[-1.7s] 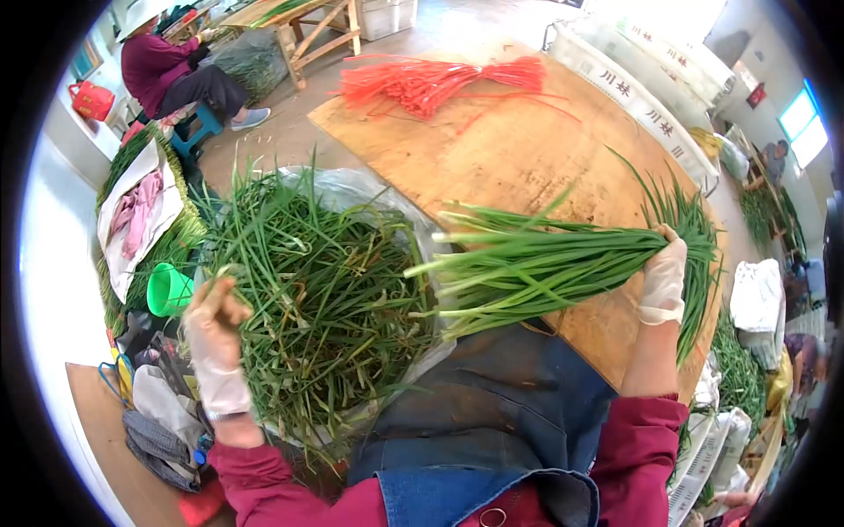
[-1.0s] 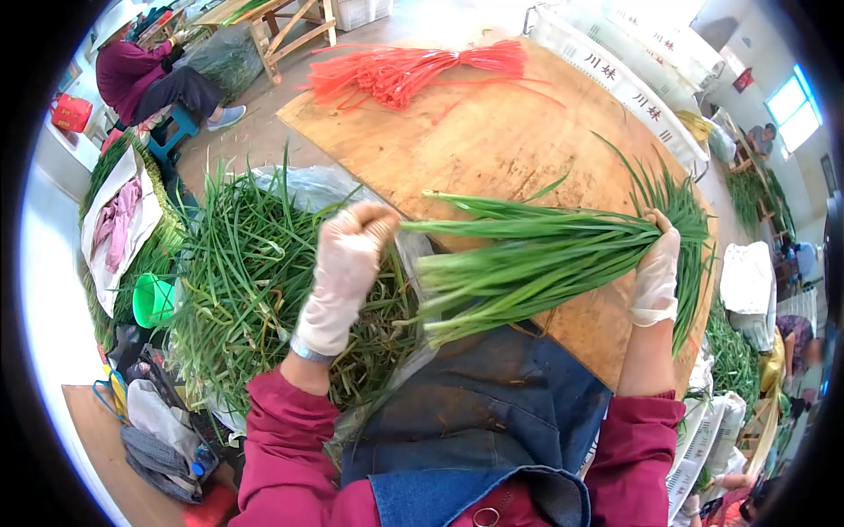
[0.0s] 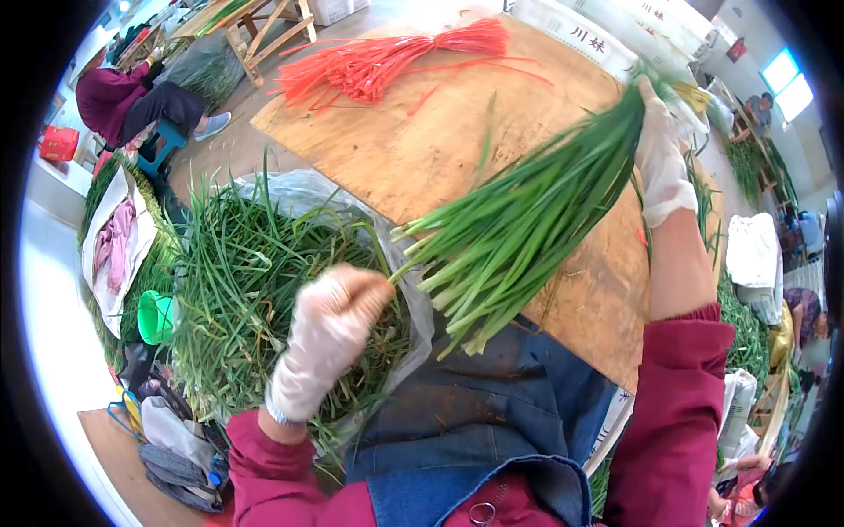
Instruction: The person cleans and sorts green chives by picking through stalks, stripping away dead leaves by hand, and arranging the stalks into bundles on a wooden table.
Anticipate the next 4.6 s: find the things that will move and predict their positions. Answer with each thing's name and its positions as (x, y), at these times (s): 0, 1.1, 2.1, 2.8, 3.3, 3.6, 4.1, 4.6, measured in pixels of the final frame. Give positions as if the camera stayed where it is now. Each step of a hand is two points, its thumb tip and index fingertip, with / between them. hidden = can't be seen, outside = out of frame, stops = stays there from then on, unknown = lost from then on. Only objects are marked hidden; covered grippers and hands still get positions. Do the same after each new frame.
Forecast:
bunch of green chives: (547, 211) (530, 213) stops
bundle of aligned green chives: hidden hidden (601, 295) (599, 306) (595, 306) (597, 308) (613, 324) (603, 324)
left hand: (387, 289)/(385, 285) (499, 365)/(492, 355) (490, 320)/(492, 333) (565, 355)/(555, 365) (557, 357)/(555, 367) (553, 357)/(551, 360) (290, 358)/(283, 358) (552, 385)/(550, 387)
right hand: (647, 77)/(634, 91) (539, 310)/(540, 312) (591, 314)/(587, 307) (575, 334)/(568, 320) (576, 340)/(567, 327) (580, 343)/(573, 327) (599, 352)/(587, 327) (581, 361)/(565, 334)

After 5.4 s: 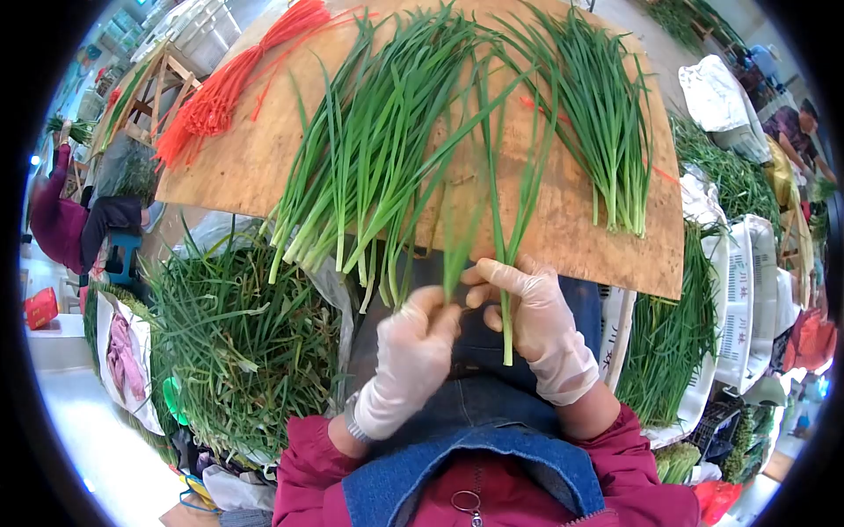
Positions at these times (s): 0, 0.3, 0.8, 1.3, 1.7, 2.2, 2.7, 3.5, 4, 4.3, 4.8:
bundle of aligned green chives: (512, 231) (501, 221) (452, 220) (443, 248) (448, 232) (453, 213) (453, 208) (431, 204) (412, 169) (404, 176) (426, 185)
left hand: (453, 307)/(450, 294) (420, 312)/(413, 297) (352, 294)/(357, 288) (414, 300)/(417, 293) (367, 363)/(376, 349) (288, 360)/(264, 342) (390, 304)/(380, 297) (352, 279)/(362, 280) (383, 307)/(381, 297) (376, 277)/(373, 267) (375, 287)/(327, 262)
right hand: (487, 263)/(479, 263) (475, 271)/(468, 263) (406, 272)/(414, 270) (417, 322)/(420, 322) (422, 278)/(417, 284) (433, 264)/(417, 263) (426, 248)/(418, 254) (405, 254)/(405, 255) (370, 219)/(385, 214) (372, 230)/(387, 232) (403, 231)/(402, 242)

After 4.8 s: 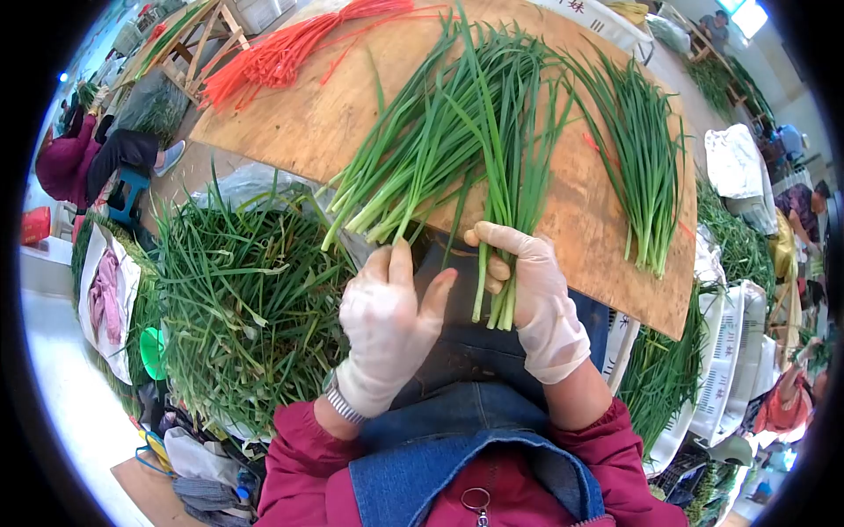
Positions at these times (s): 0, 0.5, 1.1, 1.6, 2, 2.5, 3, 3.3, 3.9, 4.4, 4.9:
bundle of aligned green chives: (514, 191) (526, 193) (522, 181) (529, 184) (525, 191) (514, 196) (531, 193) (537, 193) (538, 190) (529, 194) (518, 198)
left hand: (441, 275)/(401, 240) (272, 335)/(277, 317) (403, 248)/(404, 218) (396, 290)/(408, 248) (403, 247)/(400, 233) (413, 286)/(425, 288) (348, 291)/(363, 288) (275, 321)/(259, 316) (443, 259)/(406, 228) (397, 238)/(393, 230) (453, 362)/(446, 319)
right hand: (483, 228)/(478, 238) (508, 224)/(492, 225) (495, 223)/(477, 223) (511, 219)/(487, 211) (488, 234)/(481, 227) (489, 234)/(472, 229) (504, 246)/(486, 228) (521, 239)/(501, 231) (507, 237)/(501, 235) (500, 241)/(490, 241) (501, 246)/(477, 235)

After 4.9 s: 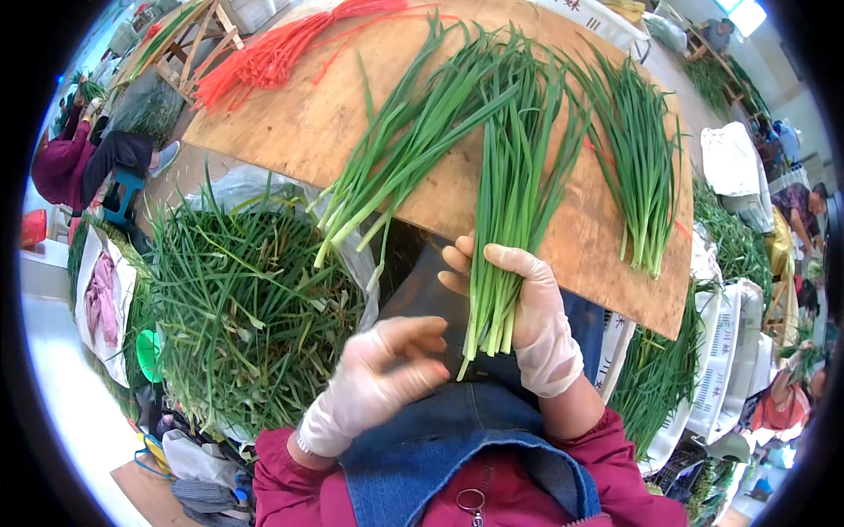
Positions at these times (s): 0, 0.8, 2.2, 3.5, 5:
bundle of aligned green chives: (512, 200) (523, 195) (486, 183) (500, 196) (532, 202)
left hand: (446, 367)/(439, 323) (417, 294)/(374, 280) (434, 268)/(428, 260) (284, 343)/(290, 335) (340, 317)/(334, 315)
right hand: (494, 249)/(470, 238) (503, 242)/(484, 229) (454, 232)/(442, 237) (464, 264)/(455, 243) (504, 254)/(486, 245)

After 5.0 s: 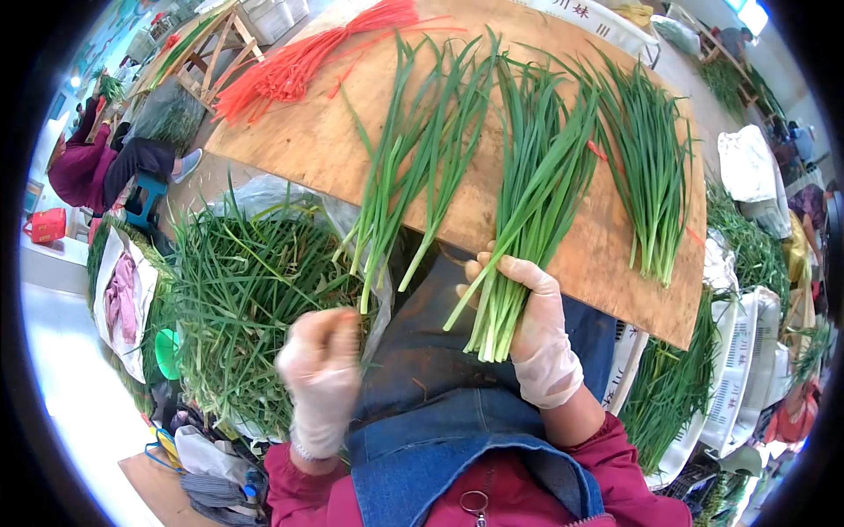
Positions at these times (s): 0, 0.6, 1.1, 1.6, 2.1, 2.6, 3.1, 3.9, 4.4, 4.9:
bundle of aligned green chives: (534, 211) (518, 204) (534, 202) (529, 208) (537, 212) (524, 205) (522, 200) (518, 202) (528, 208) (527, 213)
left hand: (349, 317)/(344, 316) (458, 311)/(466, 285) (398, 275)/(386, 266) (442, 311)/(432, 300) (404, 290)/(394, 278) (266, 329)/(257, 324) (364, 252)/(362, 252) (392, 258)/(401, 253) (466, 309)/(463, 276) (469, 295)/(475, 291)
right hand: (507, 260)/(490, 252) (508, 248)/(486, 249) (504, 270)/(492, 246) (491, 275)/(486, 259) (513, 271)/(499, 262) (509, 267)/(490, 247) (501, 260)/(479, 246) (486, 257)/(475, 249) (493, 263)/(483, 260) (496, 265)/(481, 254)

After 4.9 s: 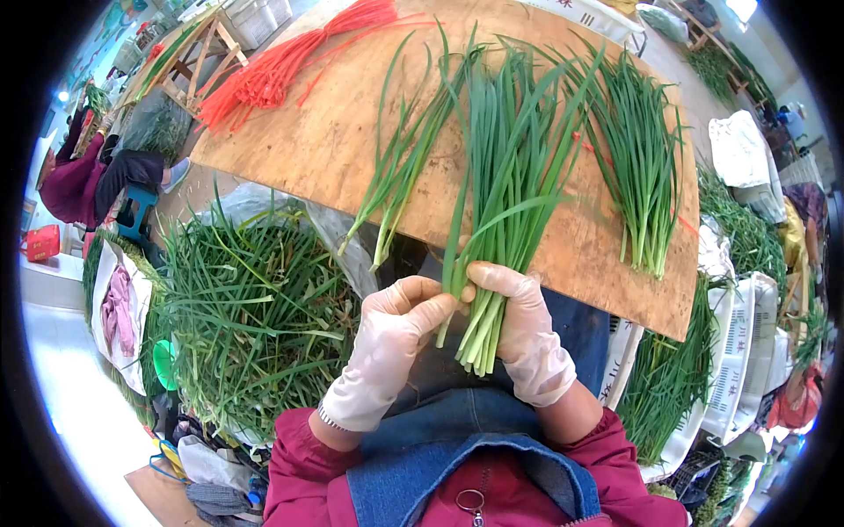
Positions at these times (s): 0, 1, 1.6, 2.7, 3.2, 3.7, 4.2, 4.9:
bunch of green chives: (409, 155) (409, 155) (409, 155) (409, 155) (409, 155) (438, 166) (437, 184) (447, 167)
bundle of aligned green chives: (508, 211) (506, 217) (515, 215) (519, 207) (520, 199) (523, 199) (526, 202) (530, 199)
left hand: (450, 298)/(456, 294) (451, 299)/(450, 296) (347, 378)/(360, 378) (204, 316)/(218, 308) (357, 225)/(343, 223) (373, 252)/(375, 238) (468, 332)/(481, 307) (417, 261)/(419, 263)
right hand: (477, 267)/(463, 255) (477, 261)/(460, 257) (479, 270)/(468, 258) (485, 269)/(476, 258) (488, 270)/(478, 257) (486, 270)/(475, 261) (497, 267)/(479, 266) (498, 257)/(486, 257)

